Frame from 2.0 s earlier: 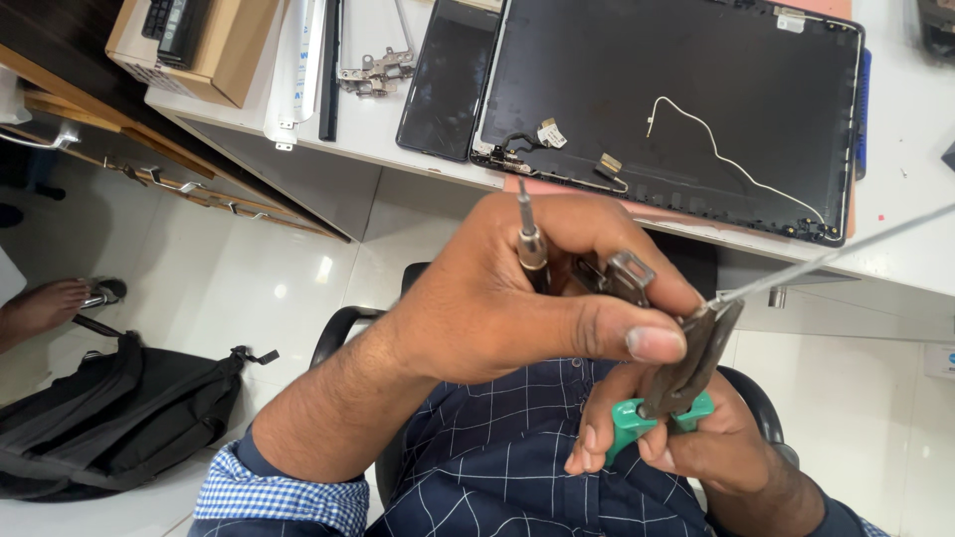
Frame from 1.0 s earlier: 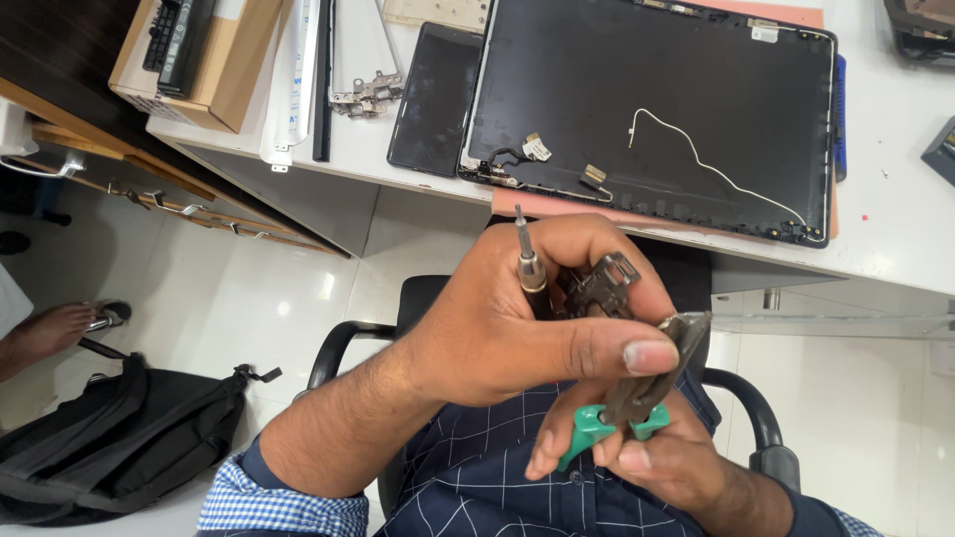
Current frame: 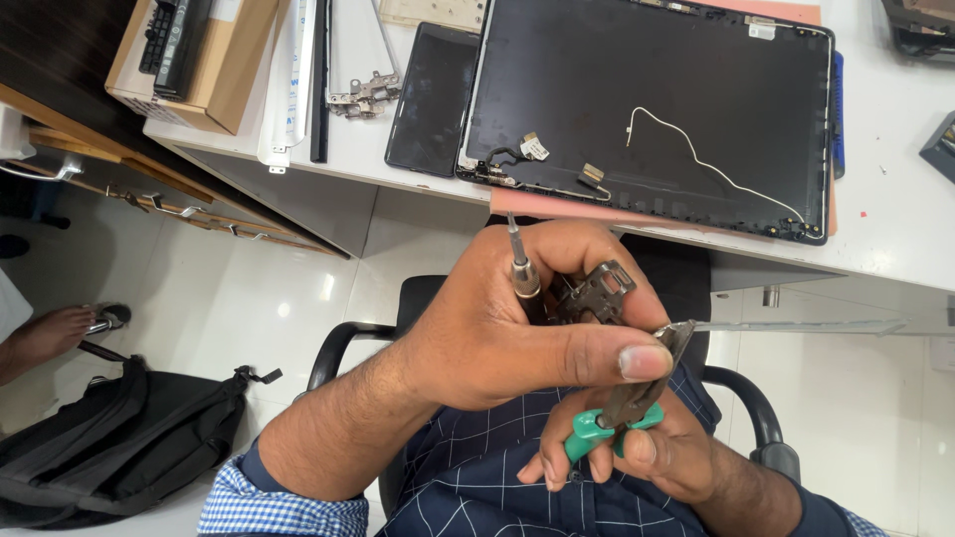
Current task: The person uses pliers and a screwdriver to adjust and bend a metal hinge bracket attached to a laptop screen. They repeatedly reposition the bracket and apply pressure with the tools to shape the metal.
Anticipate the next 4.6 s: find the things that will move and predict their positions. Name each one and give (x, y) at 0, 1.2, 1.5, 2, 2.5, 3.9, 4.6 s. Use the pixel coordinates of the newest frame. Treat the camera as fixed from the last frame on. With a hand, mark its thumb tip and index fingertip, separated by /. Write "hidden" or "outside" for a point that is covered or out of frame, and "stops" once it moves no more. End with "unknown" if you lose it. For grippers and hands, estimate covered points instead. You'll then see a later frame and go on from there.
metal laptop hinge bracket with long arm: (698, 325) (709, 306) (702, 311) (688, 312) (685, 317) (696, 230) (648, 288)
green-handled long-nose pliers: (630, 403) (634, 392) (627, 398) (626, 392) (627, 395) (652, 349) (645, 371)
black precision screwdriver with red cap: (531, 298) (535, 288) (535, 288) (532, 280) (530, 286) (534, 261) (534, 262)
left hand: (642, 355)/(632, 335) (641, 341)/(636, 322) (641, 353)/(627, 320) (631, 349)/(620, 319) (630, 349)/(622, 322) (637, 284)/(653, 247) (629, 306)/(637, 281)
right hand: (642, 431)/(599, 458) (647, 423)/(611, 447) (647, 425)/(578, 421) (644, 418)/(615, 442) (645, 419)/(610, 443) (657, 389)/(629, 415) (665, 403)/(639, 438)

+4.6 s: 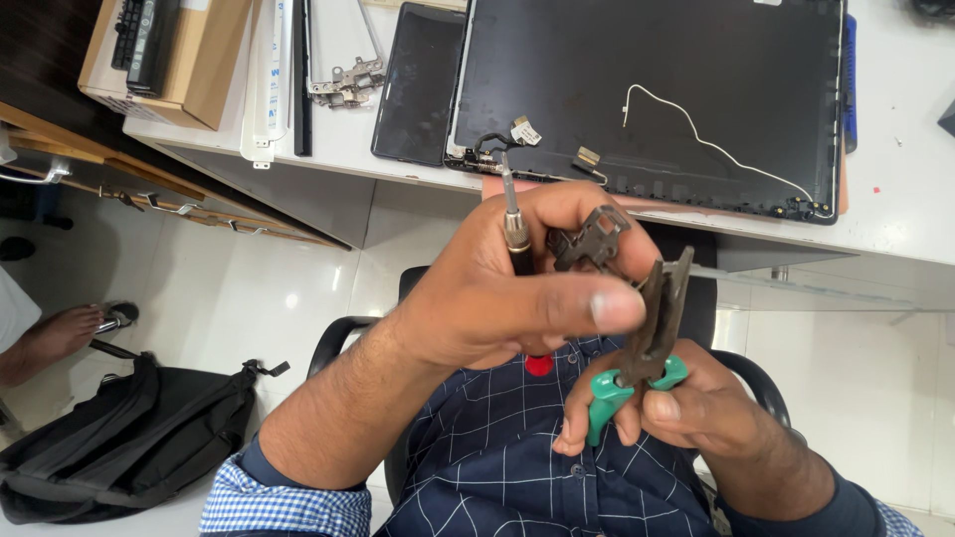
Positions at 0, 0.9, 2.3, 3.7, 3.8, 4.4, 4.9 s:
metal laptop hinge bracket with long arm: (642, 280) (677, 278) (698, 265) (679, 334) (674, 324) (676, 325) (664, 311)
green-handled long-nose pliers: (645, 362) (638, 360) (741, 346) (754, 364) (745, 364) (732, 361) (696, 375)
black precision screwdriver with red cap: (521, 257) (518, 255) (514, 289) (508, 321) (503, 318) (500, 324) (494, 321)
left hand: (621, 301)/(631, 272) (624, 318)/(610, 288) (632, 321)/(655, 284) (605, 363)/(624, 342) (610, 362)/(626, 339) (617, 360)/(630, 340) (617, 343)/(625, 320)
right hand: (665, 395)/(640, 430) (658, 392)/(634, 426) (722, 401)/(690, 405) (697, 387)/(662, 379) (694, 384)/(662, 376) (691, 373)/(658, 383) (665, 394)/(628, 401)

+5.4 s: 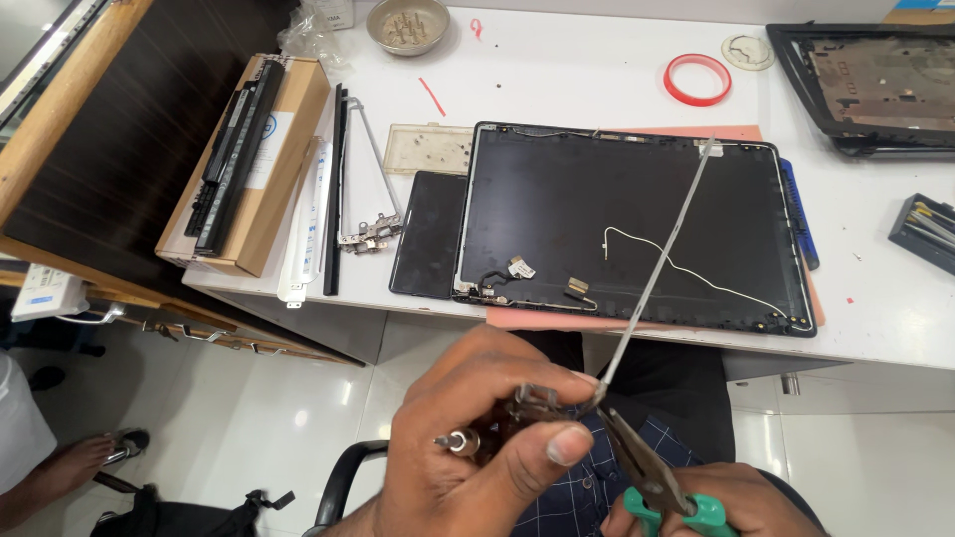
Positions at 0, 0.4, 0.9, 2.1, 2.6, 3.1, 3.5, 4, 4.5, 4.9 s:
metal laptop hinge bracket with long arm: (603, 388) (607, 383) (613, 377) (464, 295) (470, 282) (605, 310) (532, 301) (454, 248) (496, 256) (560, 273)
green-handled long-nose pliers: (664, 492) (670, 495) (671, 490) (902, 302) (865, 289) (838, 306) stops
black precision screwdriver with red cap: (469, 443) (474, 439) (488, 429) (388, 360) (405, 352) (490, 412) (575, 428) (863, 318) (811, 309) (811, 309)
blue blade scraper: (800, 215) (800, 215) (800, 215) (800, 215) (800, 215) (800, 215) (800, 215) (800, 215) (793, 207) (798, 192)
left hand: (575, 437)/(579, 393) (565, 419)/(574, 388) (572, 411)/(585, 389) (467, 327)/(440, 313) (467, 317)/(444, 294) (595, 337)/(583, 327) (530, 331)/(513, 313) (463, 281)/(433, 274) (511, 289)/(484, 265) (567, 321)/(557, 262)
right hand: (672, 518)/(633, 513) (683, 517)/(649, 522) (686, 518)/(650, 522) (887, 331)/(912, 350) (848, 308)/(880, 307) (722, 381)/(719, 346) (618, 477)/(631, 451) (855, 313)/(876, 308) (794, 213)/(807, 200) (792, 202)/(804, 184)

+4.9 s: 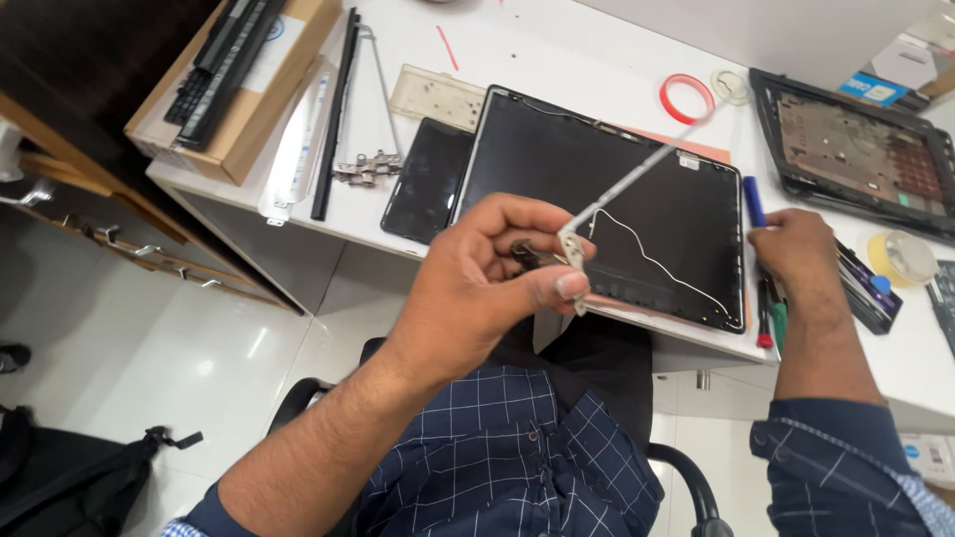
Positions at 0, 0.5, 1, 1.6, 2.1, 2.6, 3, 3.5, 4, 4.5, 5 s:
metal laptop hinge bracket with long arm: (569, 233) (594, 274) (607, 323) (640, 376) (647, 379) (642, 382) (642, 382) (643, 385) (643, 391) (639, 391) (632, 392)
blue blade scraper: (755, 212) (848, 328) (687, 406) (670, 432) (669, 434) (669, 433) (669, 435) (669, 438) (667, 444) (670, 444) (677, 445)
left hand: (571, 275)/(564, 224) (582, 311)/(591, 273) (592, 352)/(604, 317) (626, 417)/(622, 378) (641, 415)/(640, 375) (625, 414)/(638, 379) (625, 414)/(637, 367) (626, 414)/(634, 372) (628, 417)/(638, 365) (624, 422)/(643, 357) (621, 416)/(630, 357)
right hand: (740, 224)/(752, 211) (846, 342)/(868, 304) (694, 429)/(734, 370) (652, 462)/(684, 393) (654, 467)/(689, 407) (652, 464)/(689, 410) (652, 466)/(689, 410) (651, 469)/(690, 415) (646, 475)/(681, 420) (646, 472)/(672, 415) (637, 477)/(659, 405)

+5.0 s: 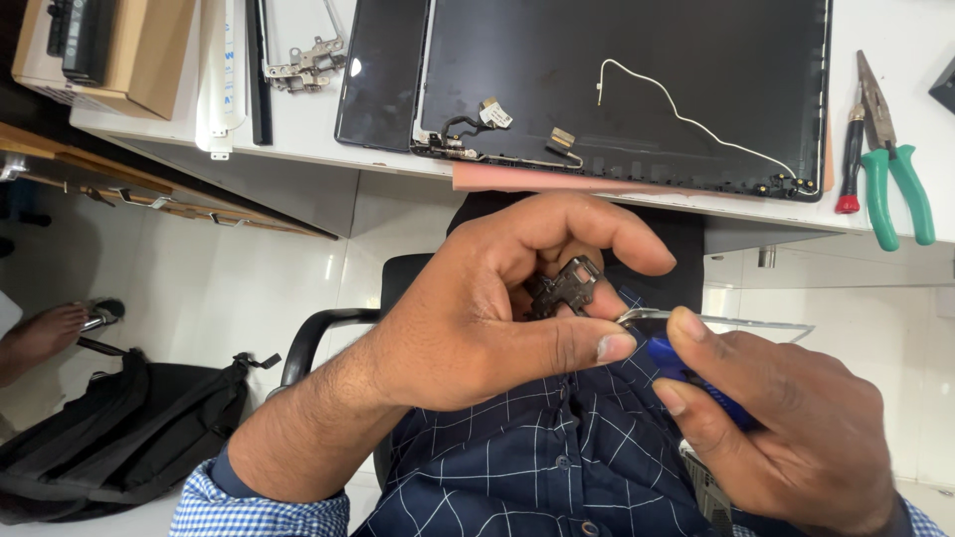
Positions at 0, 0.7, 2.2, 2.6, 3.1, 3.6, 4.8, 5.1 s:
metal laptop hinge bracket with long arm: (637, 313) (632, 319) (622, 212) (637, 248) (626, 295) (622, 307) (624, 314) (630, 325)
blue blade scraper: (694, 379) (696, 386) hidden (684, 252) (665, 343) (669, 361) (669, 370) (655, 363)
left hand: (620, 347)/(636, 267) (606, 355)/(620, 285) (625, 248)/(639, 201) (628, 288)/(629, 233) (606, 330)/(627, 253) (607, 340)/(628, 261) (599, 344)/(605, 277) (613, 353)/(624, 289)
right hand: (664, 393)/(688, 314) (669, 402)/(697, 331) (588, 230)/(579, 173) (641, 255)/(642, 202) (655, 366)/(671, 302) (645, 378)/(659, 303) (648, 388)/(677, 317) (647, 384)/(674, 323)

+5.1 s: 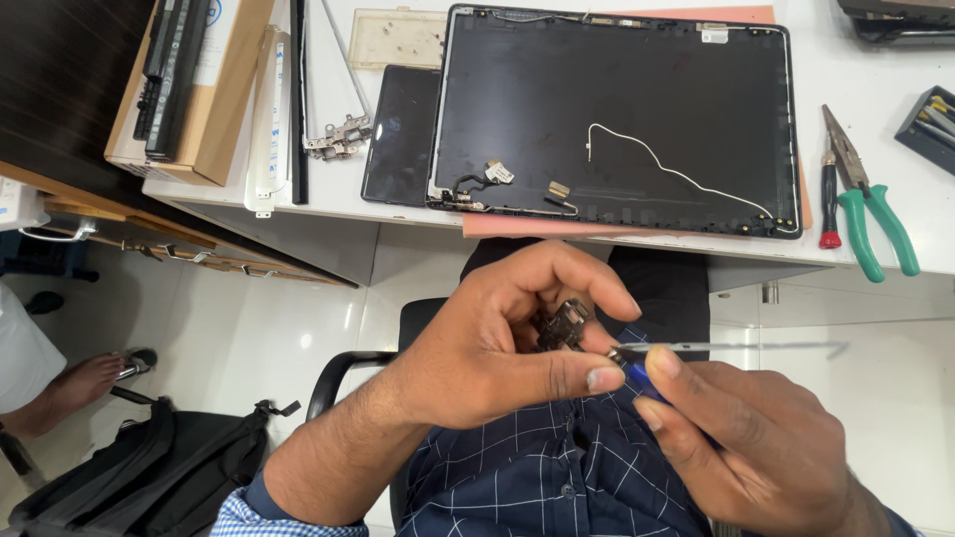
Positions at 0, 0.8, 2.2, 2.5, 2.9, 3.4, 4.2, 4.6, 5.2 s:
metal laptop hinge bracket with long arm: (619, 349) (615, 343) (636, 350) (631, 334) (626, 323) (631, 323) (640, 324) (640, 318) (638, 314)
blue blade scraper: (651, 388) (689, 390) (725, 404) (690, 402) (656, 395) (657, 399) stops
left hand: (605, 375)/(612, 318) (594, 371)/(595, 312) (603, 375)/(611, 317) (598, 357)/(596, 307) (606, 355)/(600, 299) (613, 360)/(599, 308) (621, 363)/(614, 303) stops
right hand: (647, 410)/(663, 349) (682, 405)/(709, 357) (700, 419)/(719, 370) (685, 425)/(705, 366) (646, 416)/(692, 348) (644, 415)/(689, 348) (641, 423)/(702, 354) (638, 418)/(694, 342) (642, 411)/(676, 342)

